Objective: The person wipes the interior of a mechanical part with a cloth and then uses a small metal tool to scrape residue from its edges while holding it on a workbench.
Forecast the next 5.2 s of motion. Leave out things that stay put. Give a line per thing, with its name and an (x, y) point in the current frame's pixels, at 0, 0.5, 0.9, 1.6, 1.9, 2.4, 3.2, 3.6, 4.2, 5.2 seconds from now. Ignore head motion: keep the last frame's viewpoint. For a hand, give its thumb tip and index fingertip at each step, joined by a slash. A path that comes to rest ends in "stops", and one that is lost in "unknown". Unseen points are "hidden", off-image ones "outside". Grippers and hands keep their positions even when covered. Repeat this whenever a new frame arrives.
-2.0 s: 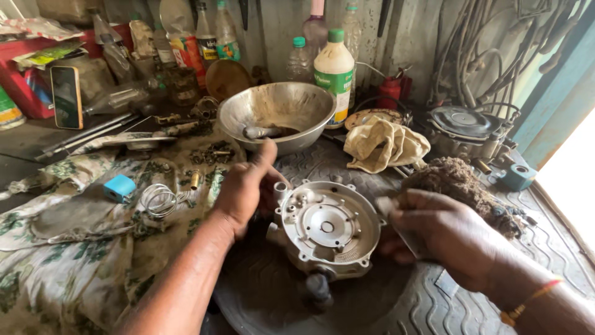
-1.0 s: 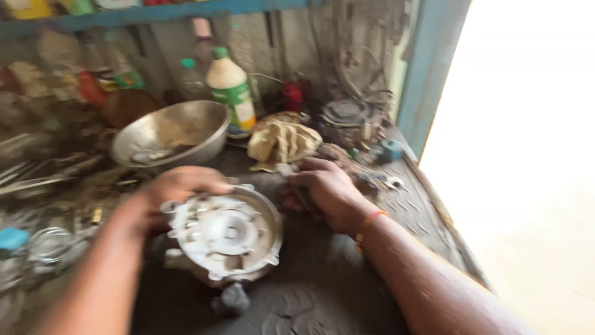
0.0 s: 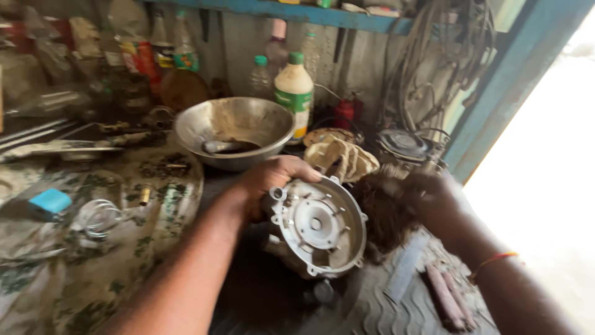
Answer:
small flat metal scraper blade: (388, 217) (384, 248) (377, 270) (357, 267) (363, 264) (366, 260) (339, 245) (353, 234) (372, 218) (367, 225)
dirty brown stringy rag: (386, 209) (368, 177) stops
left hand: (316, 173)/(328, 184) (313, 171)/(324, 167) (315, 174)/(326, 164) (310, 174)/(317, 162) (310, 175)/(317, 163) (310, 175)/(318, 162) (312, 175)/(319, 164) (311, 179)/(318, 165) (311, 180)/(321, 169) (311, 180)/(323, 170)
right hand: (390, 190)/(396, 191) (393, 254)/(390, 250) (375, 270)/(376, 271) (367, 279)/(365, 269) (363, 276)/(362, 267) (368, 274)/(367, 263) (350, 245)/(347, 242) (369, 221)/(365, 215) (377, 221)/(378, 216) (379, 236)/(381, 233)

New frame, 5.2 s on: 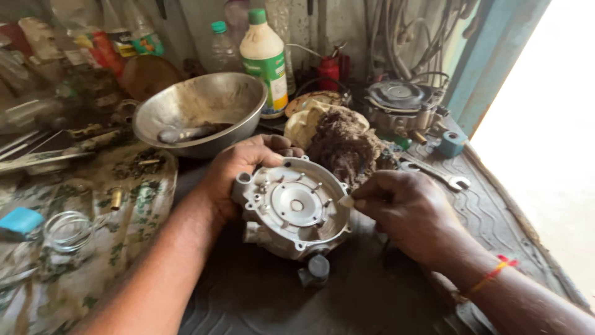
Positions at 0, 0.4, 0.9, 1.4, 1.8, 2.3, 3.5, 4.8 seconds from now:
round silver metal housing: (296, 207) (297, 211) (295, 197) (294, 196) (292, 193) (294, 192) (285, 180) (286, 167)
small flat metal scraper blade: (348, 202) (350, 205) (351, 204) (338, 216) (333, 207) (328, 214) (362, 197) (343, 200)
left hand: (276, 161)/(290, 147) (279, 161)/(291, 147) (268, 155)/(268, 139) (266, 151)/(263, 137) (264, 151)/(260, 137) (264, 151)/(261, 135) (261, 137)/(277, 123) (253, 135)/(258, 119)
right hand: (362, 212)/(365, 209) (353, 207)/(360, 208) (356, 207)/(366, 209) (344, 213)/(351, 208) (341, 213)/(345, 209) (337, 216)/(339, 212) (365, 206)/(364, 200) (356, 215)/(350, 202)

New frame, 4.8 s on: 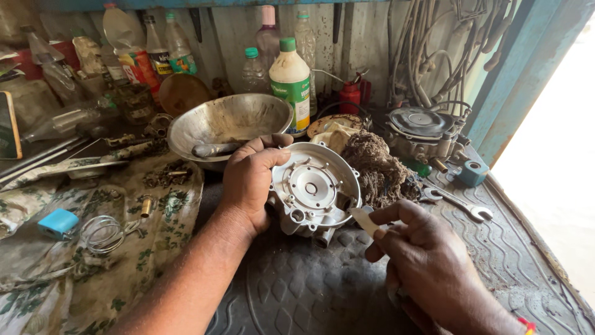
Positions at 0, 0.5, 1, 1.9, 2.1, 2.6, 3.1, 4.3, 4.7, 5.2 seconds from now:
round silver metal housing: (312, 188) (311, 190) (311, 189) (307, 191) (306, 191) (308, 191) (310, 192) (302, 190) (303, 195) (274, 223)
small flat metal scraper blade: (366, 223) (343, 237) (341, 245) (341, 232) (338, 232) (338, 236) (339, 230) (372, 207) (375, 204) (413, 186)
right hand: (379, 240)/(373, 226) (353, 245)/(350, 236) (351, 249)/(350, 236) (348, 240)/(350, 233) (345, 240)/(351, 236) (340, 242)/(346, 239) (345, 242)/(347, 234) (379, 215)/(375, 203) (381, 207)/(377, 202) (423, 191)/(416, 193)

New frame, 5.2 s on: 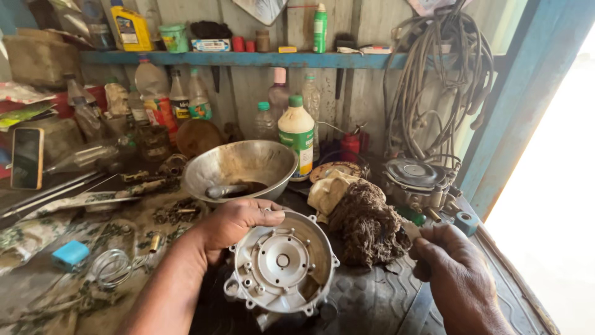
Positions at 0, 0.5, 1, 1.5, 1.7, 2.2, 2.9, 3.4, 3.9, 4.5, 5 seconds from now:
round silver metal housing: (283, 262) (280, 290) (281, 302) stops
small flat metal scraper blade: (412, 232) (422, 226) (393, 223) (363, 220) (351, 218) (351, 221) (344, 235) (340, 267) (366, 226) (361, 257) (345, 276)
dirty brown stringy rag: (366, 223) (366, 223) (345, 214) (333, 223) (331, 230) (320, 229) (299, 238) (307, 247) (300, 232) (310, 238) (307, 240)
left hand: (279, 214)/(290, 221) (281, 243)/(277, 248) (341, 247)/(334, 201) (319, 204)/(321, 202) (340, 241)/(330, 209) (314, 206)/(313, 198) (305, 205)/(303, 206) (336, 234)/(334, 227) (293, 205)/(293, 196) (306, 254)/(295, 235) (305, 254)/(296, 237)
right hand: (421, 237)/(415, 238) (408, 227)/(423, 228) (373, 210)/(378, 217) (375, 210)/(363, 225) (358, 226)/(349, 234) (358, 230)/(352, 231) (352, 249)/(347, 244) (334, 249)/(331, 246) (377, 222)/(368, 213) (359, 266)/(361, 264) (338, 293)/(343, 279)

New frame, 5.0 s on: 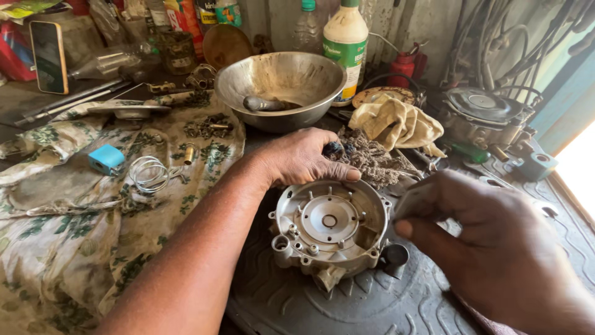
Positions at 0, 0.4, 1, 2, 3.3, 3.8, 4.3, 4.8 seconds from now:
round silver metal housing: (329, 226) (329, 224) (328, 223) (330, 225) (345, 220) (346, 212) stops
small flat metal scraper blade: (411, 205) (406, 199) (407, 204) (403, 210) (435, 218) (423, 254) (427, 247) (424, 252)
left hand: (357, 179)/(342, 162) (356, 178)/(344, 164) (355, 177)/(344, 163) (357, 178)/(339, 162) (358, 177)/(342, 149) (354, 168)/(334, 138) stops
right hand: (401, 223)/(407, 208) (400, 211)/(404, 196) (407, 230)/(406, 214) (396, 233)/(402, 221) (415, 242)/(424, 227) (417, 261)/(423, 248) (412, 259)/(419, 250) (410, 252)/(419, 243)

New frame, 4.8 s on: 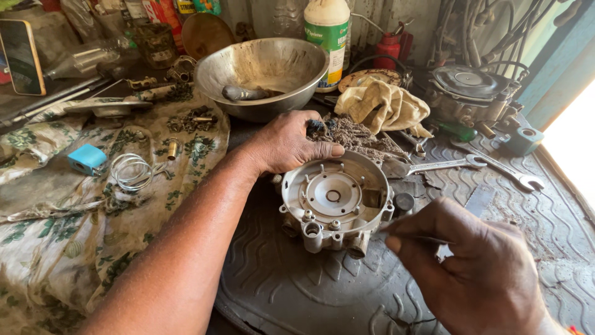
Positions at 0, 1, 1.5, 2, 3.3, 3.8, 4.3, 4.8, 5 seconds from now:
small flat metal scraper blade: (407, 236) (419, 228) (394, 234) (385, 226) (370, 224) (358, 222) (361, 221) (355, 228) (354, 224)
right hand: (393, 237)/(403, 227) (394, 241)/(406, 232) (381, 244)/(389, 229) (375, 232)/(384, 219) (359, 236)/(365, 221) (355, 234)/(356, 223) (355, 233)/(351, 220) (350, 239)/(347, 227) (352, 239)/(350, 230)

